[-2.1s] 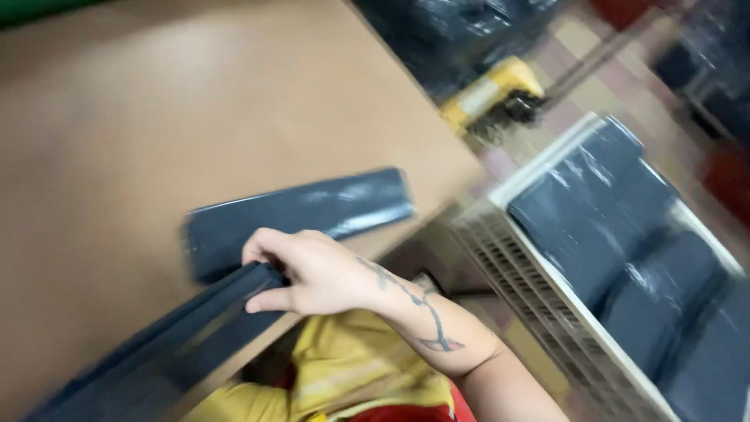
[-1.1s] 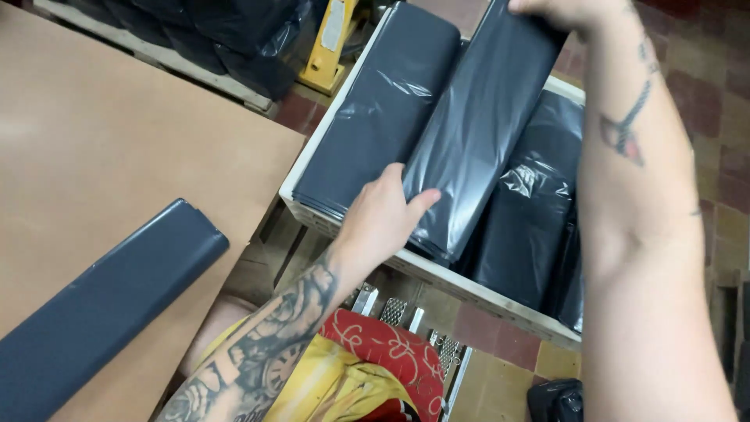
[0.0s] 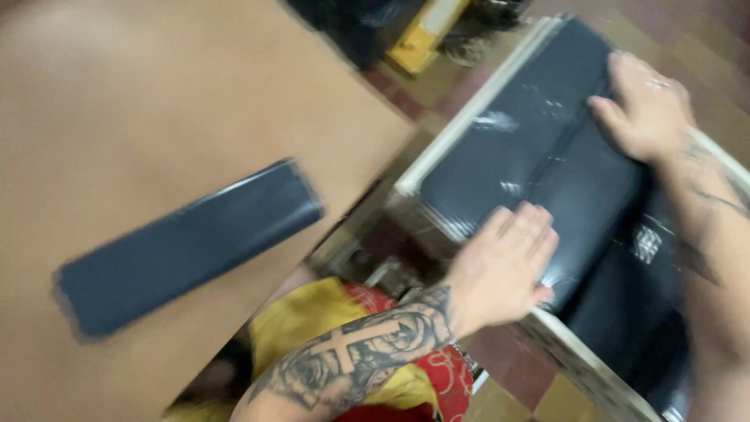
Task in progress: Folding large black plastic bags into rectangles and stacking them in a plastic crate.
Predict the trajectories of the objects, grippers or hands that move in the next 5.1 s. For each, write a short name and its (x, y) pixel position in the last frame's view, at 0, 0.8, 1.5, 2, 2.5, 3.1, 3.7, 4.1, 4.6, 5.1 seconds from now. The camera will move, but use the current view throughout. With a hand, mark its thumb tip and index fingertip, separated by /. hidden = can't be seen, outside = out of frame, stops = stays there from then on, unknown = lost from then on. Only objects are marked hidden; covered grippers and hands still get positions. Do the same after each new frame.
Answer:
folded black plastic bag bundle: (592, 199) (572, 210) (572, 210) (572, 210) (572, 210) (572, 210) (572, 210) hidden hidden hidden
folded black plastic bag bundle: (190, 249) (197, 245) (213, 245) (568, 159) (746, 251) (649, 260) hidden hidden hidden hidden
left hand: (550, 295)/(554, 231) (164, 255)/(119, 227) (128, 300)/(109, 281) (375, 258)/(365, 216) (690, 349)/(666, 304) (622, 343)/(553, 310) (211, 300)/(204, 290) outside outside outside
right hand: (591, 103)/(610, 68) (223, 237)/(203, 190) (287, 206)/(288, 181) unknown

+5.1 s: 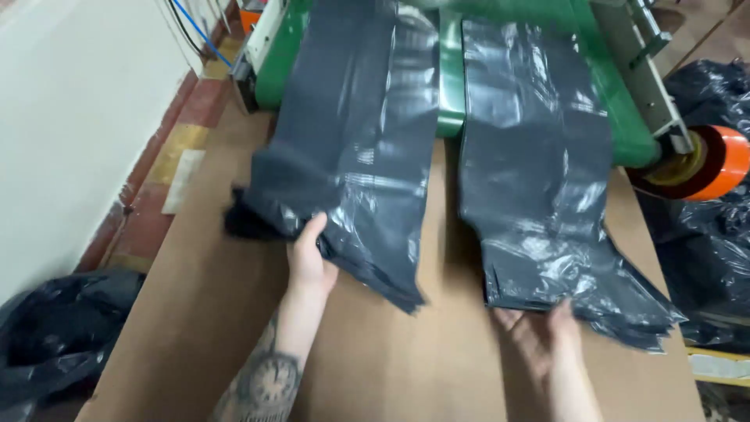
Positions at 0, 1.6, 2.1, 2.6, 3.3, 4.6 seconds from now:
bunch of large black plastic bags: (352, 147) (330, 358) (331, 394) outside (318, 377) (338, 307)
bunch of large black plastic bags: (541, 182) (535, 247) stops
left hand: (325, 213)/(317, 196) (161, 313)/(219, 289) unknown
right hand: (530, 292)/(515, 285) (466, 332)/(444, 323) unknown

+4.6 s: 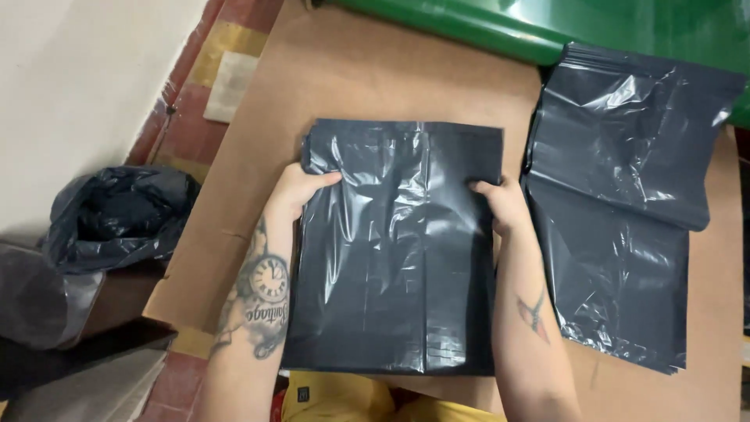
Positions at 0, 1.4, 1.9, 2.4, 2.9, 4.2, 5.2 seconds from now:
bunch of large black plastic bags: (398, 246) (398, 273) (393, 263) (389, 269) (396, 286) (398, 324) (413, 316)
left hand: (345, 178)/(330, 170) (341, 226)/(350, 220) (385, 219)/(374, 189) (385, 241)/(380, 209) (349, 311)/(350, 289) (304, 251)/(297, 248) (350, 250)/(330, 245)
right hand: (469, 188)/(476, 181) (472, 246)/(458, 227) (425, 226)/(445, 193) (411, 247)/(421, 217) (447, 268)/(468, 234) (485, 285)/(508, 273) (428, 294)/(453, 258)

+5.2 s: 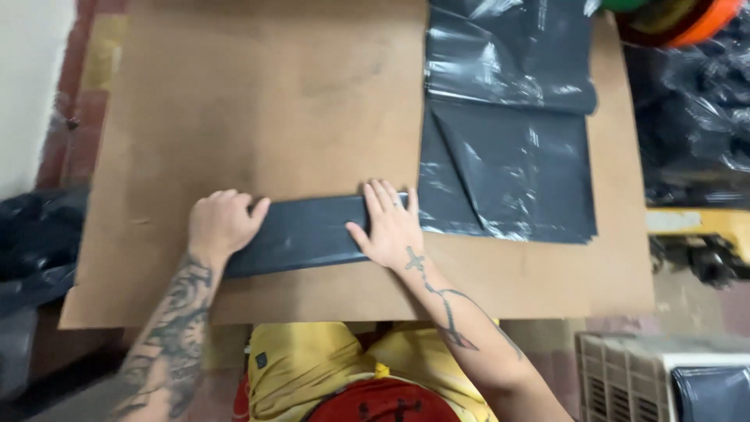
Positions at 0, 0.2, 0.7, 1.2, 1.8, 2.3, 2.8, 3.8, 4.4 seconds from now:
bunch of large black plastic bags: (311, 234) (297, 237) (235, 238) (229, 242) stops
bunch of large black plastic bags: (510, 111) (510, 111) (510, 111) (510, 111) (509, 123) (512, 161) (503, 251) (497, 244) (481, 185)
left hand: (264, 204)/(246, 205) (246, 210)/(221, 225) (248, 209)/(244, 205) (443, 241)/(453, 209) (436, 216)/(446, 203) (458, 255)/(460, 250) (490, 385)/(482, 353) (444, 114)/(436, 98) outside/(426, 4)
right hand: (348, 226)/(366, 186) (388, 243)/(403, 216) (488, 207)/(528, 188) (461, 266)/(461, 251) (468, 284)/(469, 280) (459, 282)/(469, 265) (534, 359)/(537, 347) (549, 363)/(561, 354) (542, 380)/(538, 379)

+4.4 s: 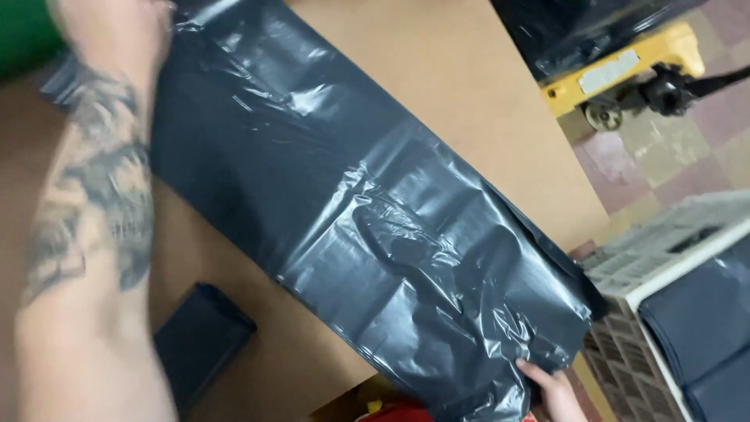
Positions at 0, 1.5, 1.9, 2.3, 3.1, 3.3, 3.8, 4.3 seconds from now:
bunch of large black plastic bags: (357, 205) (366, 406) (346, 227) (347, 230) (375, 223) stops
left hand: (176, 14)/(167, 37) outside (234, 214)/(233, 211) (237, 201)/(185, 201) (270, 162)/(242, 154) (351, 141)/(347, 116) (342, 154)/(324, 122) (373, 232)/(363, 201)
right hand: (520, 359)/(522, 349) (668, 350)/(647, 346) (387, 148)/(406, 135) (373, 155)/(409, 137) (424, 129)/(451, 113) (363, 140)/(355, 117) (369, 157)/(371, 124) (403, 228)/(402, 194)

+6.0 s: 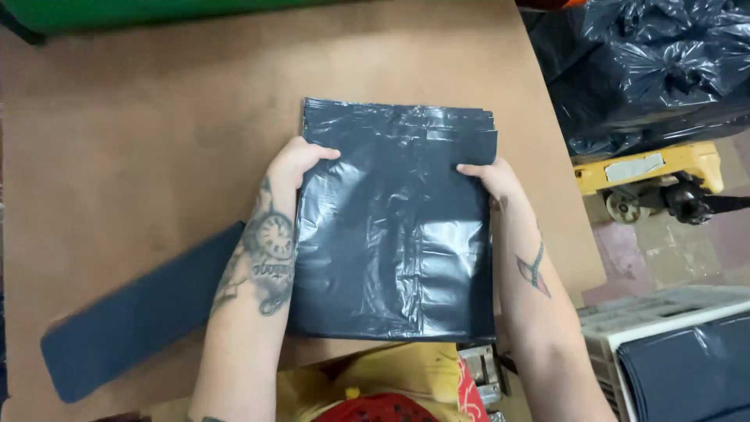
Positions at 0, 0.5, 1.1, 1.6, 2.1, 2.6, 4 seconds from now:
bunch of large black plastic bags: (395, 223) (398, 220) (393, 224) (396, 222) (400, 222) (396, 216) (397, 250)
left hand: (349, 156)/(331, 147) (327, 178)/(332, 176) (302, 199)/(321, 207) (393, 187)/(392, 159) (346, 196)/(343, 180) (387, 266)/(381, 260) (322, 210)/(316, 214)
right hand: (449, 168)/(466, 156) (491, 228)/(486, 202) (482, 243)/(469, 235) (413, 205)/(418, 174) (463, 209)/(493, 186) (448, 286)/(448, 262) (448, 249)/(457, 230)

